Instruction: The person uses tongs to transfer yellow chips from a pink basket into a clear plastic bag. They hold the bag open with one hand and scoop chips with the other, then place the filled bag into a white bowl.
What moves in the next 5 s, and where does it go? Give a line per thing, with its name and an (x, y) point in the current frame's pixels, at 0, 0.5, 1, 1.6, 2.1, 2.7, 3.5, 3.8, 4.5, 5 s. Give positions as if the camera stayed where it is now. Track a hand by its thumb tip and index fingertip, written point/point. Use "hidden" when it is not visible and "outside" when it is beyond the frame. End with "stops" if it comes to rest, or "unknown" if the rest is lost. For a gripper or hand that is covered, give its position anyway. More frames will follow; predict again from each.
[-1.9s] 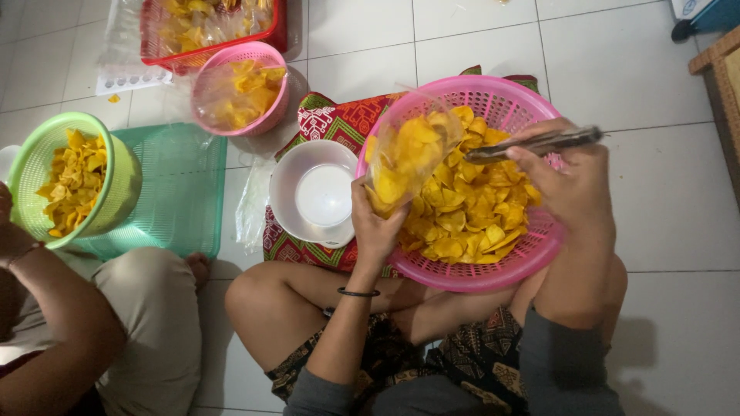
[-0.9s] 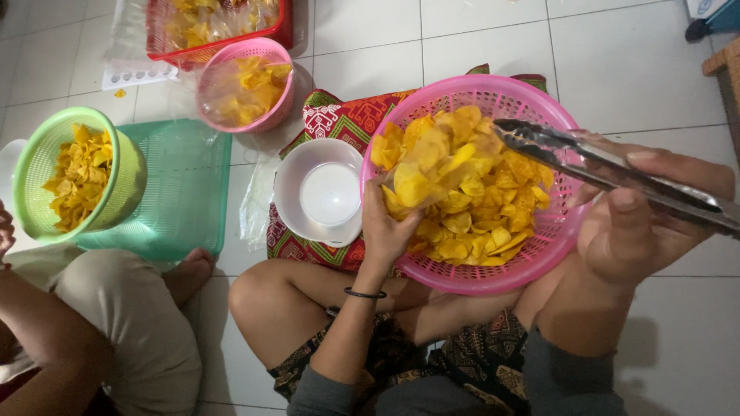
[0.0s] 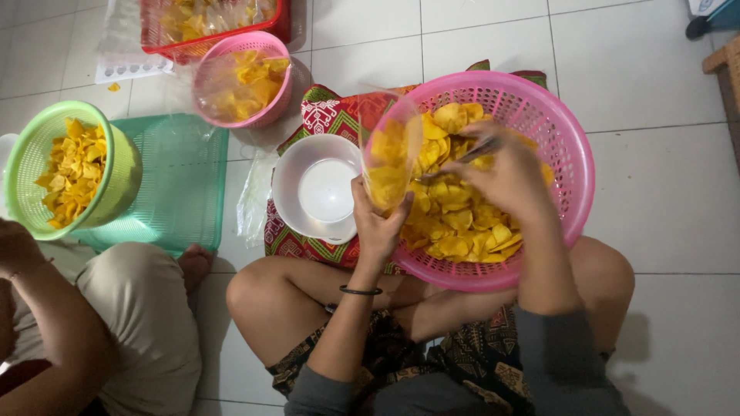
metal tongs: (465, 156) (496, 146) (513, 145) (472, 184) (459, 195) (466, 180) (448, 192) (461, 201) (446, 203) (437, 203)
clear plastic bag of chips: (388, 156) (381, 156) (377, 156) (403, 161) (400, 157) (404, 156) (398, 160) (410, 154) (408, 156) (410, 162)
right hand: (445, 175)/(466, 137) (470, 160)/(474, 144) (486, 162)/(509, 117) (455, 206)/(453, 165) (432, 220)/(445, 166) (451, 202)/(469, 166) (430, 218)/(451, 177) (439, 227)/(439, 188) (424, 233)/(446, 197) (417, 227)/(441, 192)

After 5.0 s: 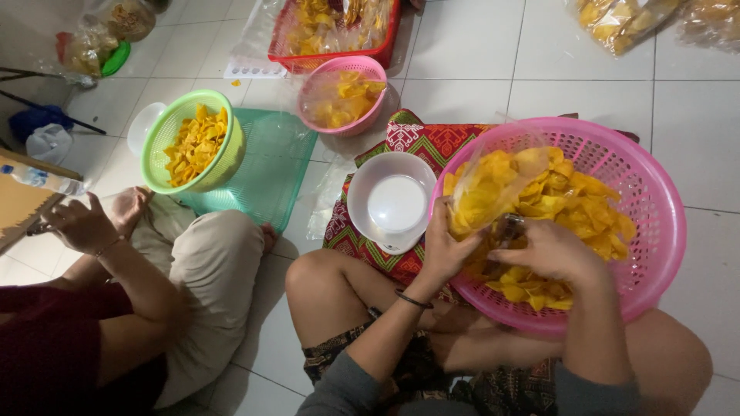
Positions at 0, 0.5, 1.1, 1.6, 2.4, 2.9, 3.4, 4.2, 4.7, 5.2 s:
metal tongs: (505, 235) (554, 224) (551, 219) (584, 219) (549, 210) (595, 206) (664, 235) (598, 220) (565, 224) (554, 227)
right hand: (482, 251)/(510, 225) (521, 233)/(528, 207) (523, 227)/(536, 195) (548, 228)/(550, 212) (523, 219)/(524, 206) (564, 214)/(566, 199) (648, 248)/(672, 210) (565, 235)/(597, 212) (545, 233)/(573, 242) (530, 239)/(564, 209)

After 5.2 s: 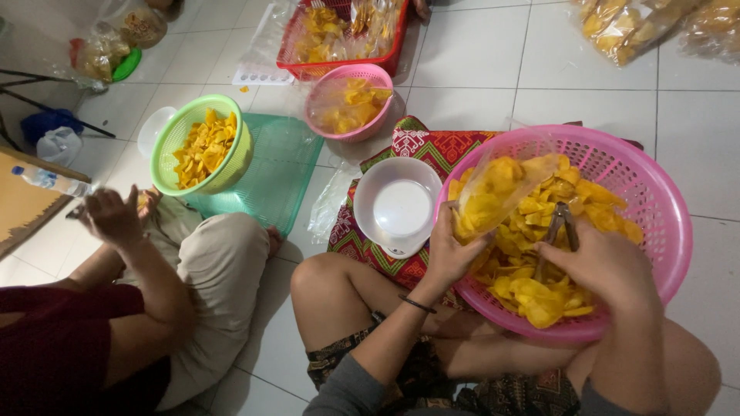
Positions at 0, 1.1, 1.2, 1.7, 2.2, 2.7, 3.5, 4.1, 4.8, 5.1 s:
metal tongs: (557, 233) (528, 274) (523, 274) (509, 273) (531, 273) (530, 257) (626, 229) (659, 233) (651, 213) (676, 219)
clear plastic bag of chips: (497, 193) (499, 195) (499, 194) (502, 194) (500, 193) (499, 193) (497, 193) (496, 192) (491, 194) (477, 203)
right hand: (534, 245)/(568, 215) (512, 293)/(505, 253) (508, 299)/(498, 256) (497, 299)/(492, 261) (511, 300)/(507, 256) (516, 277)/(515, 251) (580, 244)/(594, 215) (633, 240)/(658, 216) (612, 215)/(630, 201) (664, 215)/(669, 201)

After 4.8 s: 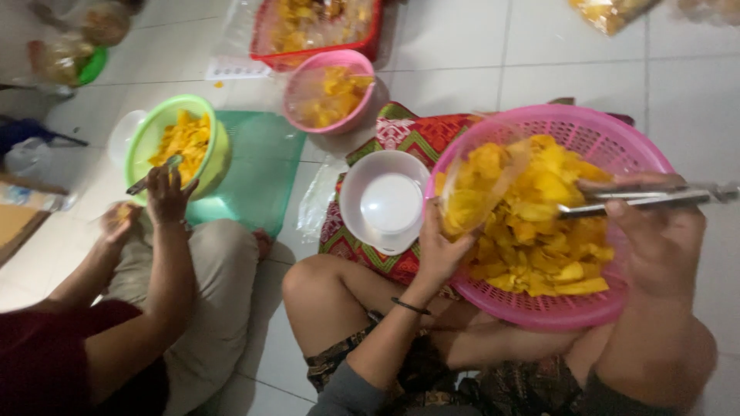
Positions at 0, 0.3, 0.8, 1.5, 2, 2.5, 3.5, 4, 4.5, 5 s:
metal tongs: (647, 199) (675, 205) (663, 196) (649, 185) (704, 194) (642, 199) (627, 189) (635, 193) outside outside
clear plastic bag of chips: (480, 185) (467, 196) (465, 197) (471, 193) (474, 189) (471, 188) (475, 185) (476, 189) (494, 196) (527, 211)
long yellow chip: hidden hidden hidden hidden hidden hidden hidden (538, 211) (597, 155) (589, 195)
left hand: (478, 226)/(454, 201) (478, 229)/(452, 208) (478, 230)/(452, 209) (485, 228)/(459, 201) (484, 228)/(456, 204) (483, 227)/(456, 204) (489, 227)/(462, 202) (486, 228)/(459, 203) (483, 235)/(458, 210) (485, 243)/(466, 210)
right hand: (606, 202)/(625, 187) (661, 201)/(666, 185) (633, 191)/(660, 180) (615, 188)/(630, 178) (694, 198)/(713, 179) (610, 213)/(632, 174) (595, 209)/(609, 186) (603, 200)/(630, 176) outside outside

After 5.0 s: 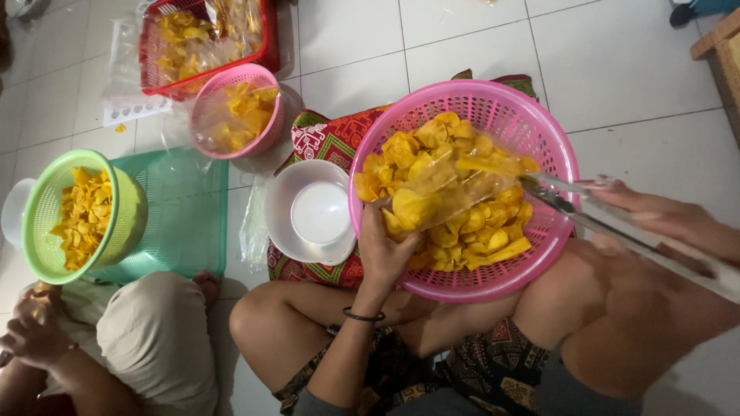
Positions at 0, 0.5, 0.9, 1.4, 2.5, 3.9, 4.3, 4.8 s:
metal tongs: (630, 235) (601, 233) (631, 191) (583, 157) (496, 163) (581, 156) (526, 155) (634, 148)
clear plastic bag of chips: (445, 191) (450, 197) (378, 195) (344, 210) (392, 177) (402, 180) (425, 181) (443, 186)
long yellow chip: (488, 165) (466, 192) hidden hidden hidden hidden hidden hidden
left hand: (415, 231)/(390, 203) (418, 231)/(394, 205) (401, 220)/(368, 195) (392, 223)/(374, 203) (411, 216)/(379, 196) (411, 223)/(381, 200) (408, 227)/(382, 201) (419, 230)/(392, 201)
right hand: (668, 263)/(647, 225) (553, 233)/(616, 210) (703, 223)/(678, 189) (547, 159)/(579, 139) (460, 177)/(471, 160) (545, 160)/(564, 145) (505, 168)/(509, 152) (677, 166)/(698, 146)

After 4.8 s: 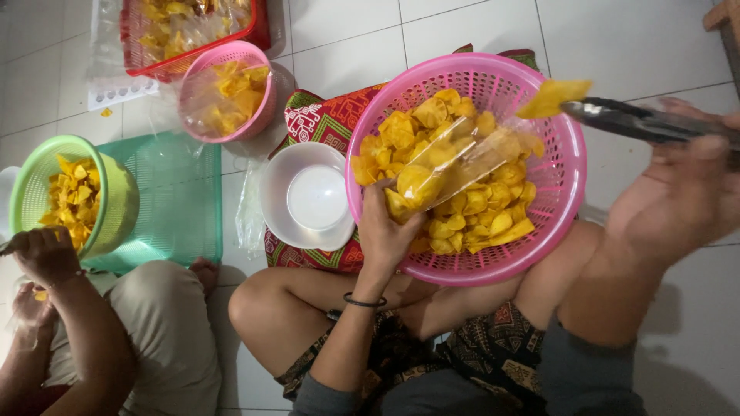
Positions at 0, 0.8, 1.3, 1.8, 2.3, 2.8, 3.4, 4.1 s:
metal tongs: (653, 125) (645, 116) (630, 119) (597, 111) (576, 115) (555, 120) (562, 117) (557, 122)
clear plastic bag of chips: (445, 168) (360, 167) (315, 182) stops
left hand: (420, 214)/(392, 184) (391, 190)/(364, 158) (319, 194)/(272, 183) (349, 276)/(336, 257) (358, 275)/(326, 248) (370, 284)/(331, 245) (358, 279)/(336, 249) (472, 319)/(464, 279)
right hand: (701, 143)/(725, 121) (652, 126)/(680, 103) (643, 128)/(669, 103) (638, 112)/(654, 97) (587, 115)/(612, 99) (555, 117)/(582, 97) (565, 113)/(591, 96) (557, 118)/(589, 103)

